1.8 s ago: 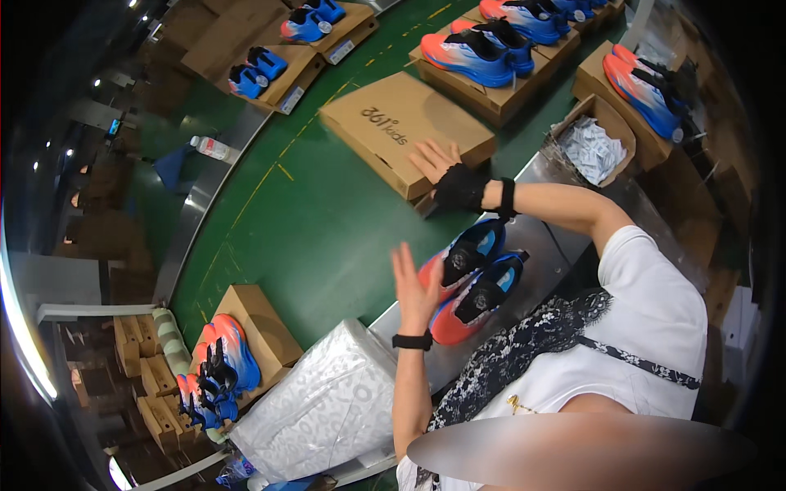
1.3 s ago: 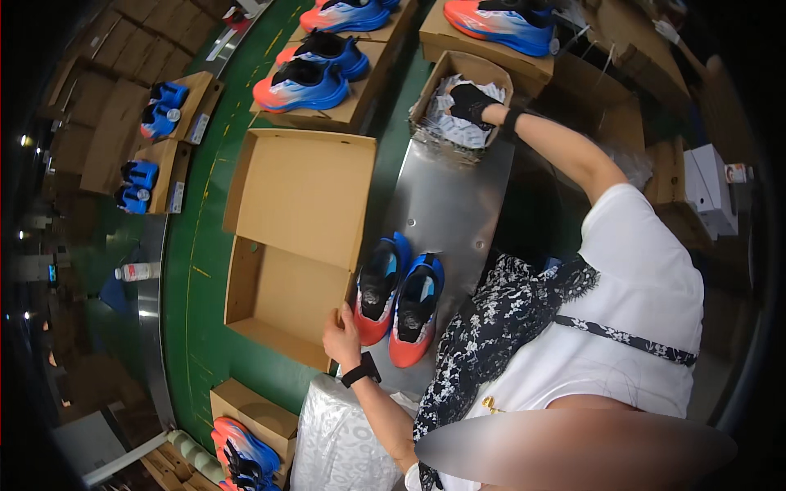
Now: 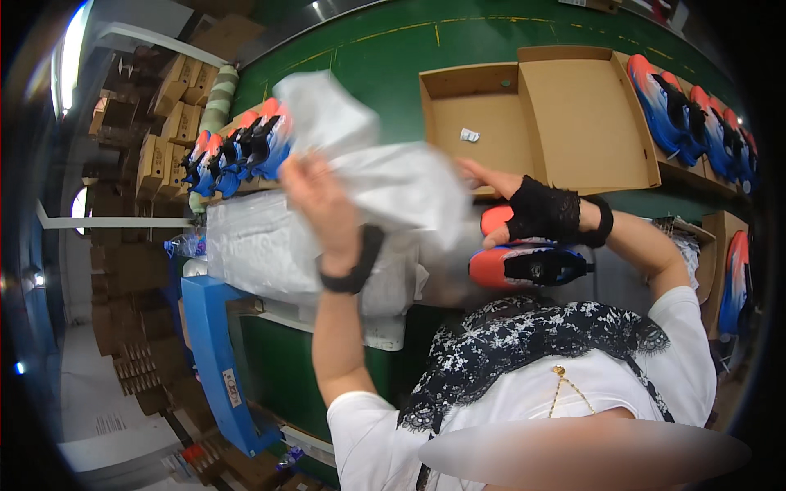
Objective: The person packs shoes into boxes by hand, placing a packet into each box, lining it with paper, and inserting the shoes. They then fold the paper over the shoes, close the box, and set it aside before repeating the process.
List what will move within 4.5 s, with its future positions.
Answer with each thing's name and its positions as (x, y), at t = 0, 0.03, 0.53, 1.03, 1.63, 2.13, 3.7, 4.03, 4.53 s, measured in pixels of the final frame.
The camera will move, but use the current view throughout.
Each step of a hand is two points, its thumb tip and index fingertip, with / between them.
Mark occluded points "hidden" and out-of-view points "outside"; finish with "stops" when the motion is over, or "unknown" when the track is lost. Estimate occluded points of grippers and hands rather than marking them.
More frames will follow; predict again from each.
blue and coral sneaker: (528, 266) (528, 266) (528, 266) (528, 266) (520, 157) hidden hidden hidden hidden
blue and coral sneaker: (504, 222) (504, 222) (504, 222) (504, 222) (504, 222) (555, 262) (460, 190) (442, 126) (479, 127)
white patterned paper sheet: (375, 172) (394, 167) (547, 120) (551, 149) (566, 158) (551, 144) (536, 117) (549, 129) (549, 129)
left hand: (318, 157)/(325, 160) (349, 135)/(353, 138) (468, 172)/(455, 140) (430, 162)/(422, 155) (451, 149)/(448, 137) (536, 184)/(528, 171) (457, 241)/(441, 206) (447, 144)/(454, 152) (421, 156)/(431, 159)
right hand: (497, 236)/(470, 161) (492, 231)/(472, 150) (699, 140)/(724, 150) (600, 286)/(606, 276) (526, 177)/(530, 177) (571, 279)/(568, 240) (588, 136)/(599, 103) (583, 233)/(587, 212) (556, 189)/(562, 162)

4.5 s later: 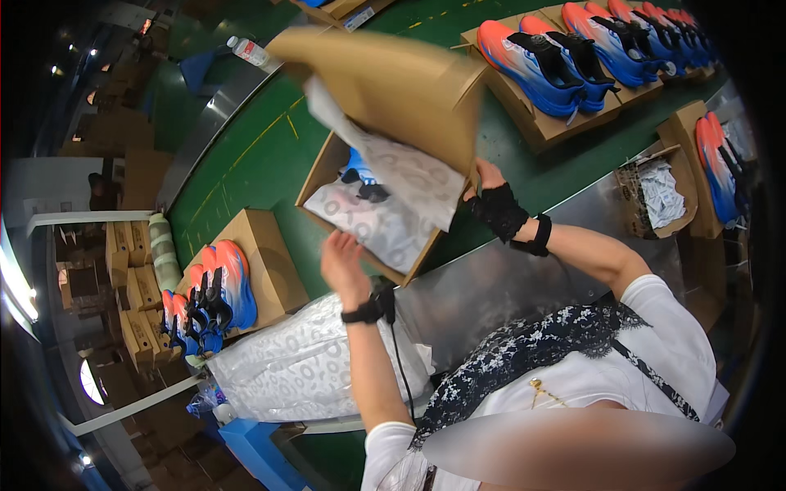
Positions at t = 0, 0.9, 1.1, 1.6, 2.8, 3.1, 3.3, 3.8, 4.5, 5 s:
brown cardboard shoebox: (387, 160) (389, 183) (285, 263) hidden hidden hidden hidden hidden hidden hidden
brown cardboard shoebox: (547, 113) (547, 113) (547, 113) (514, 117) (489, 161) (489, 161) (489, 161) (471, 172) (437, 141) (431, 133)
blue and coral sneaker: (528, 69) (528, 69) (528, 69) (528, 69) (440, 165) (439, 257) (437, 314) stops
blue and coral sneaker: (567, 60) (567, 60) (567, 60) (567, 60) (485, 145) (491, 218) (509, 289) (514, 281) stops
left hand: (328, 242)/(341, 232) (328, 236)/(351, 218) (303, 359)/(309, 345) (328, 387)/(327, 373) (448, 170)/(433, 144) (410, 260)/(400, 242) (434, 329)/(427, 315) (394, 192)/(403, 199) (359, 242)/(347, 229) (304, 301)/(305, 293)
right hand: (467, 192)/(458, 164) (475, 142)/(448, 119) (522, 152)/(519, 143) (506, 150)/(503, 161) (496, 160)/(484, 115) (530, 227)/(498, 192) (538, 283)/(510, 265) (483, 200)/(455, 172) (590, 147)/(587, 152) (623, 181)/(624, 179)

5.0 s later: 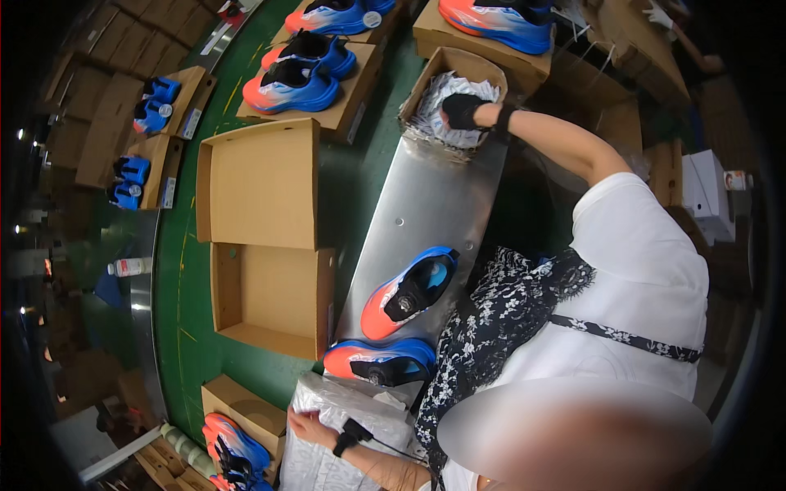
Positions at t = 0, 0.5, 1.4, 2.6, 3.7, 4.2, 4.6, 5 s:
brown cardboard shoebox: (267, 239) (267, 239) (267, 239) (267, 239) (267, 239) (267, 239) (267, 239) (254, 291)
blue and coral sneaker: (379, 361) (379, 361) (379, 361) (366, 379) (300, 341) hidden hidden hidden
blue and coral sneaker: (410, 292) (410, 292) (410, 292) (410, 292) (410, 292) (367, 339) (241, 341) (251, 309)
small white packet: hidden (295, 193) hidden (308, 347) hidden hidden hidden hidden
white patterned paper sheet: hidden hidden (215, 383) (259, 266) (253, 254) (242, 267) stops
left hand: (293, 412)/(292, 406) (346, 437)/(336, 448) (175, 383)/(182, 377) (263, 362)/(266, 357) (272, 301)/(275, 291) (359, 348)/(323, 318) (248, 354)/(257, 339) (244, 324)/(263, 305)
right hand: (449, 123)/(450, 119) (277, 217)/(284, 211) (279, 274)/(276, 262) (396, 368)/(362, 353) (356, 340)/(319, 326) (394, 331)/(355, 322) (306, 323)/(309, 304) (295, 284)/(291, 264)

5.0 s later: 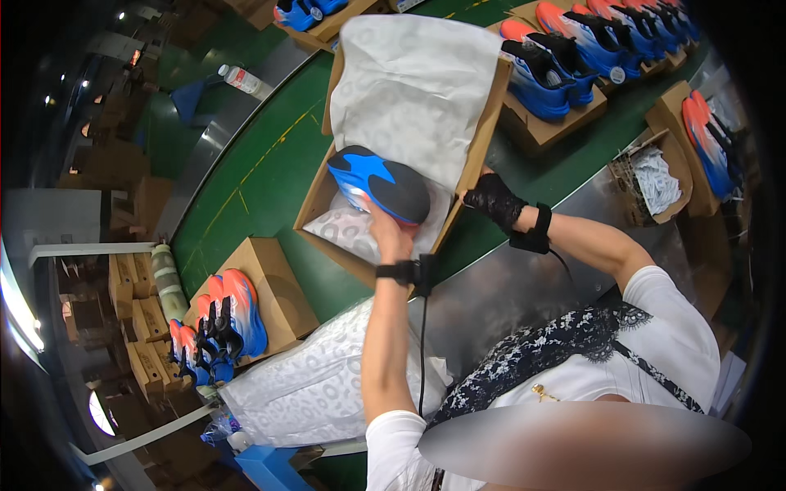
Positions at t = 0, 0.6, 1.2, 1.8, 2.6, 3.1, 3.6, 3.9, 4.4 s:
brown cardboard shoebox: (399, 172) (405, 165) (399, 209) (318, 275) hidden hidden hidden hidden hidden
blue and coral sneaker: (378, 187) (398, 184) hidden hidden hidden hidden hidden hidden hidden
brown cardboard shoebox: (550, 117) (550, 117) (550, 117) (550, 117) (550, 117) (550, 117) (550, 117) (550, 117) (506, 100)
blue and coral sneaker: (534, 83) (534, 83) (534, 83) (534, 83) (534, 83) (511, 79) (497, 83) (496, 144) (493, 306)
blue and coral sneaker: (555, 61) (555, 61) (555, 61) (555, 61) (555, 61) (513, 80) (512, 82) (518, 111) (554, 252)
small white packet: hidden hidden hidden (447, 208) (470, 241) hidden hidden hidden hidden
left hand: (369, 195)/(392, 191) (446, 198)/(410, 189) (379, 257)/(379, 250) (305, 354)/(315, 321) (460, 218)/(463, 207) (486, 76)/(475, 62) (472, 75)/(461, 53) (452, 158)/(439, 135) (481, 331)/(466, 321)
right hand: (461, 192)/(463, 174) (479, 208)/(475, 175) (500, 210)/(474, 205) (450, 180)/(442, 159) (480, 248)/(471, 233) (511, 60)/(499, 45) (510, 65)/(495, 48) (545, 121)/(526, 103) (508, 178)/(491, 155)

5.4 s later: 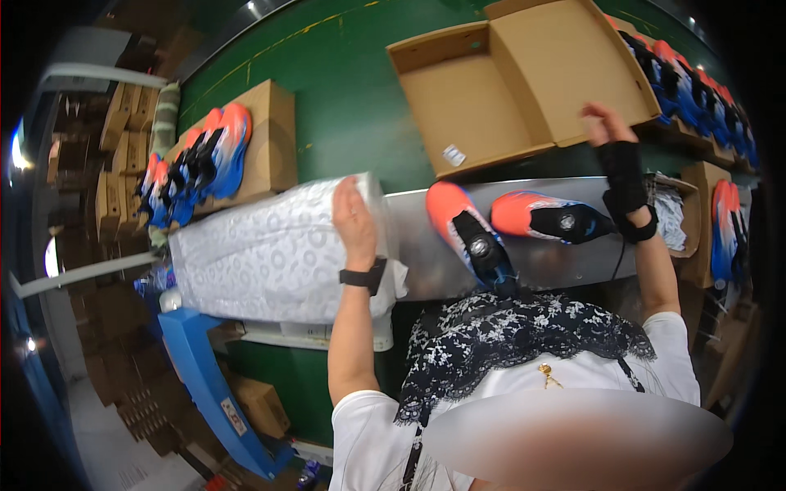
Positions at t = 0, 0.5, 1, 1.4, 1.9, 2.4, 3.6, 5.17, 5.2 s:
brown cardboard shoebox: (516, 92) (516, 92) (516, 92) (516, 92) (516, 92) (516, 92) (516, 92) (478, 114) (480, 114)
blue and coral sneaker: (470, 237) (469, 233) (489, 247) (489, 247) (489, 247) (502, 224) hidden hidden hidden
white patterned paper sheet: (282, 245) (278, 258) (310, 205) (507, 59) (509, 96) (502, 95) (538, 78) hidden hidden
left hand: (359, 192)/(351, 180) (299, 264)/(291, 262) (241, 188)/(249, 187) (499, 104)/(480, 65) (374, 133)/(366, 137) (367, 150)/(360, 140) (542, 226)/(553, 176) (418, 144)/(422, 142) (417, 143)/(426, 141)
right hand: (587, 132)/(588, 114) (499, 262)/(468, 231) (460, 262)/(429, 196) (606, 54)/(625, 58) (660, 124)/(678, 118) (548, 252)/(532, 198) (577, 235)/(568, 187) (534, 171)/(518, 146) (535, 171)/(520, 147)

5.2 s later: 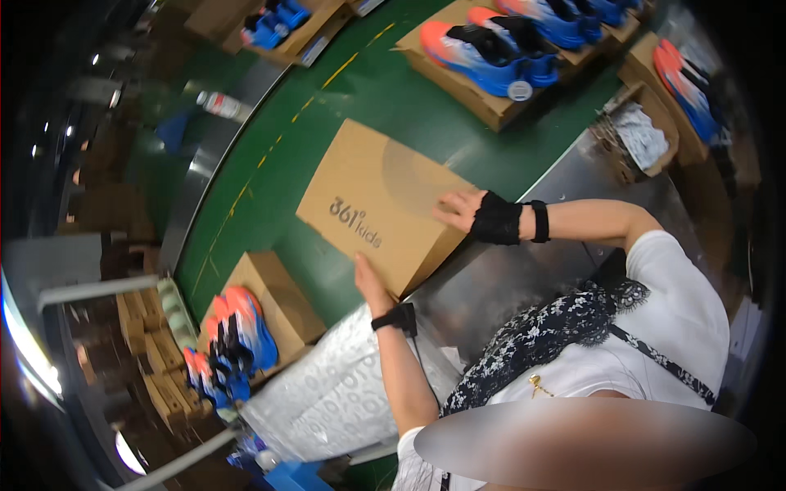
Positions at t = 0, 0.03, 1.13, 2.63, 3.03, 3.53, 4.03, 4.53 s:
brown cardboard shoebox: (473, 83) (473, 83) (466, 146) (419, 175) (410, 185) (436, 179) (429, 157) (433, 149)
blue and coral sneaker: (473, 58) (473, 58) (473, 58) (412, 185) (436, 206) (526, 296) stops
blue and coral sneaker: (513, 43) (513, 43) (513, 43) (445, 146) (462, 159) (521, 254) (537, 248) (537, 248)
left hand: (361, 259)/(365, 250) (360, 259)/(367, 248) (372, 390)/(363, 376) (415, 230)/(407, 226) (393, 228)/(391, 228) (399, 190)/(400, 193) (435, 209)/(413, 194) (398, 259)/(369, 248)
right hand: (458, 220)/(432, 213) (459, 221)/(433, 213) (459, 221)/(475, 224) (445, 193)/(419, 151) (487, 194)/(464, 176) (533, 249)/(516, 222) (458, 186)/(455, 139) (535, 103)/(533, 107)

